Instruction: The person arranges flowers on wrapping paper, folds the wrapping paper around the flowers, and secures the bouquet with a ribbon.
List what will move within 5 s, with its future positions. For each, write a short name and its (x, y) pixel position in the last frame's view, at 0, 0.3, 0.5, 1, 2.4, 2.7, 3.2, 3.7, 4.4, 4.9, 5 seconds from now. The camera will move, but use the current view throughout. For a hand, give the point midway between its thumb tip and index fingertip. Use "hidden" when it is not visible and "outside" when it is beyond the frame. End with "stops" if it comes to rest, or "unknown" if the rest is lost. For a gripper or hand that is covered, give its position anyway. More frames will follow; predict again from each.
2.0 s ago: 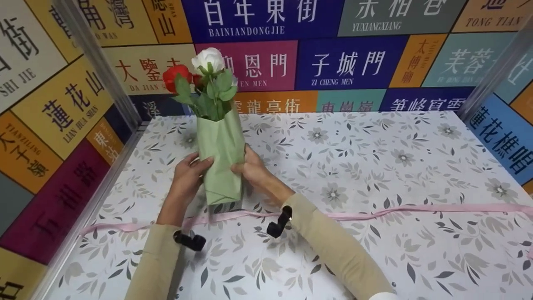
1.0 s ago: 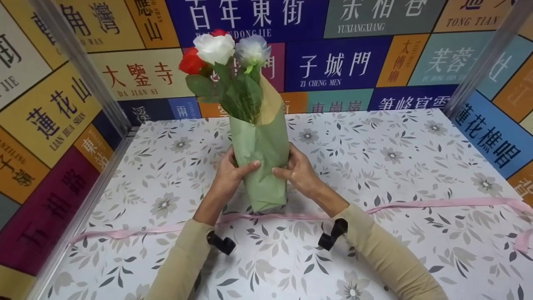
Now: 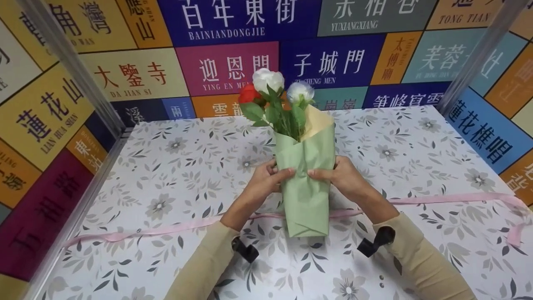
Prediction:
flower bouquet in green wrapping paper: (301, 155) (305, 162) (304, 171) (302, 184) stops
pink ribbon: (335, 214) (335, 214) (335, 214) (335, 214) (335, 214) (338, 212) (335, 214) (335, 216) (334, 214) (327, 208) (326, 207)
left hand: (299, 162) (301, 169) (301, 176) (295, 189) (264, 210) (247, 220) (245, 206) (260, 185) (281, 176) (286, 175) (285, 176)
right hand: (314, 165) (318, 173) (318, 180) (316, 189) (342, 188) (378, 200) (407, 200) (407, 187) (395, 156) (373, 136) (364, 137)

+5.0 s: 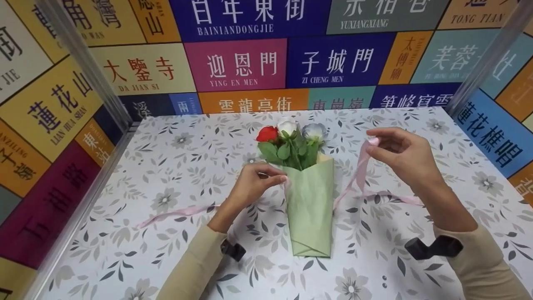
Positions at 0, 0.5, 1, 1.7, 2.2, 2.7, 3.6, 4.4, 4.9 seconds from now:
pink ribbon: (337, 201) (337, 198) (333, 190) (330, 186) (324, 193) (308, 203) (276, 182) (291, 186) (296, 185)
left hand: (291, 173) (291, 173) (292, 174) (289, 178) (288, 166) (287, 162) (281, 161) (277, 160) (274, 160)
right hand: (371, 137) (350, 134) (332, 124) (326, 118) (317, 129) (294, 162) (283, 173) (305, 167) (314, 167)

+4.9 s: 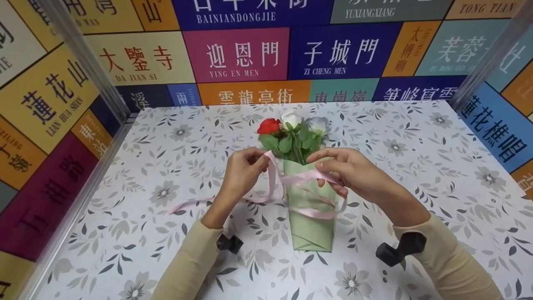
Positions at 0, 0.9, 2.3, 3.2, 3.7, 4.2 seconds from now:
pink ribbon: (298, 179) (288, 202) (299, 187) (304, 188) (307, 185) (311, 176)
left hand: (275, 153) (273, 154) (273, 153) (274, 157) (272, 167) (256, 164)
right hand: (317, 161) (313, 195) (325, 171) (354, 169) (368, 157) (382, 163)

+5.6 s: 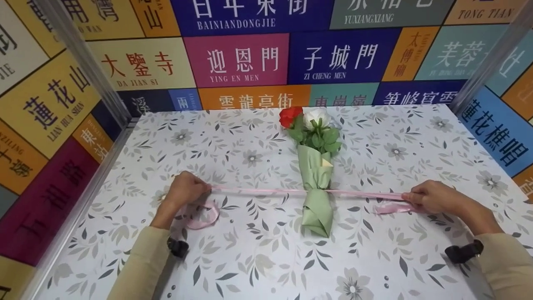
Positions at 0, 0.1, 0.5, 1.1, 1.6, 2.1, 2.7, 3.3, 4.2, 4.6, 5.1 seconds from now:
left hand: (214, 184) (212, 182) (220, 176) (275, 185) (277, 188) (290, 171) (304, 163) (302, 166) (296, 168) stops
right hand: (414, 200) (416, 200) (422, 182) (384, 187) (373, 196) (376, 200) (375, 200) (372, 171) (377, 137) (356, 134) (333, 116)

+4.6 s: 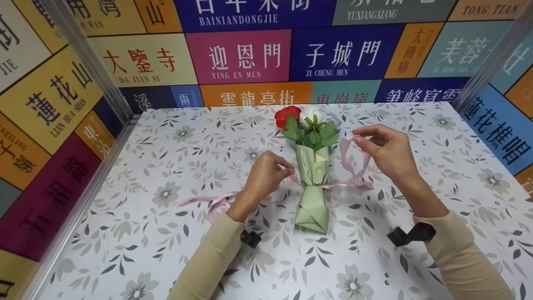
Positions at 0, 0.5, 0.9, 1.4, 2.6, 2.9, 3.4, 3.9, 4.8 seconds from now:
pink ribbon: (320, 186) (322, 185) (319, 180) (315, 169) (297, 174) (294, 174) (293, 175) stops
left hand: (299, 167) (296, 167) (296, 169) (298, 170) (301, 164) (291, 162) (280, 163) (274, 159) (297, 177)
right hand: (358, 131) (335, 113) (319, 105) (310, 130) (301, 168) (304, 167) (306, 167) (308, 168) (312, 163)

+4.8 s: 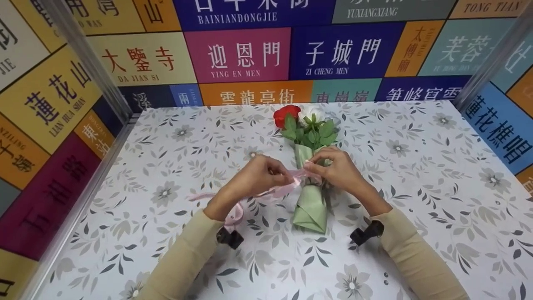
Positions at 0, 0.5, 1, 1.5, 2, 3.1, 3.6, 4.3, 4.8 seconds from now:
pink ribbon: (296, 178) (333, 191) (322, 190) (311, 189) (311, 190) (305, 192) (301, 189) (308, 184) (310, 185)
left hand: (296, 177) (338, 189) (323, 182) (309, 169) (313, 167) (303, 167) (295, 167) (291, 165) (302, 185)
right hand: (311, 163) (314, 161) (313, 161) (312, 162) (309, 165) (343, 203) (382, 219) (403, 220) (401, 219)

